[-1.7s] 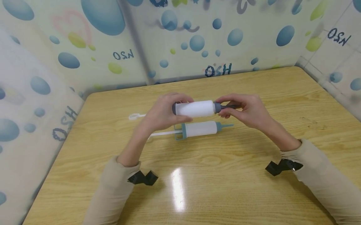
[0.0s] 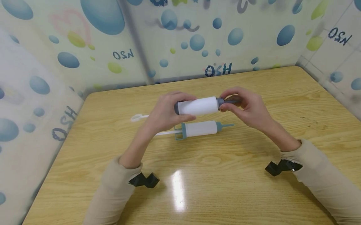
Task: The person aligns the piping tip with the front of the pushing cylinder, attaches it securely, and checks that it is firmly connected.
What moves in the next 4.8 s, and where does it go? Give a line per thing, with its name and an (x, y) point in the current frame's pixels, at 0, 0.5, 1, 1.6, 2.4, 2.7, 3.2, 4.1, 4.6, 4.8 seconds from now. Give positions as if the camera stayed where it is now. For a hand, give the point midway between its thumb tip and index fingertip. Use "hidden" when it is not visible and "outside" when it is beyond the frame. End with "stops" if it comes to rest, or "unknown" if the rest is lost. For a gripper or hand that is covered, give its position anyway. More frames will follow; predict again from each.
white piping cylinder with gray collar and white plunger: (197, 106) (197, 106) (196, 106) (197, 106) (199, 106) (199, 106) (202, 105) (204, 104) (203, 102) (202, 102)

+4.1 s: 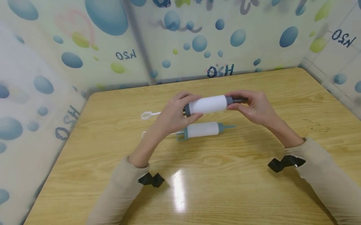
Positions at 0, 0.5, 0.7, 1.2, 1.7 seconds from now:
white piping cylinder with gray collar and white plunger: (206, 105) (205, 103) (204, 103) (200, 105) (199, 107)
dark gray piping tip: (233, 101) (228, 99) (226, 99) (220, 102) (218, 105)
left hand: (199, 107) (192, 106) (191, 105) (188, 107) (187, 109)
right hand: (224, 101) (219, 100) (217, 101) (212, 104) (210, 107)

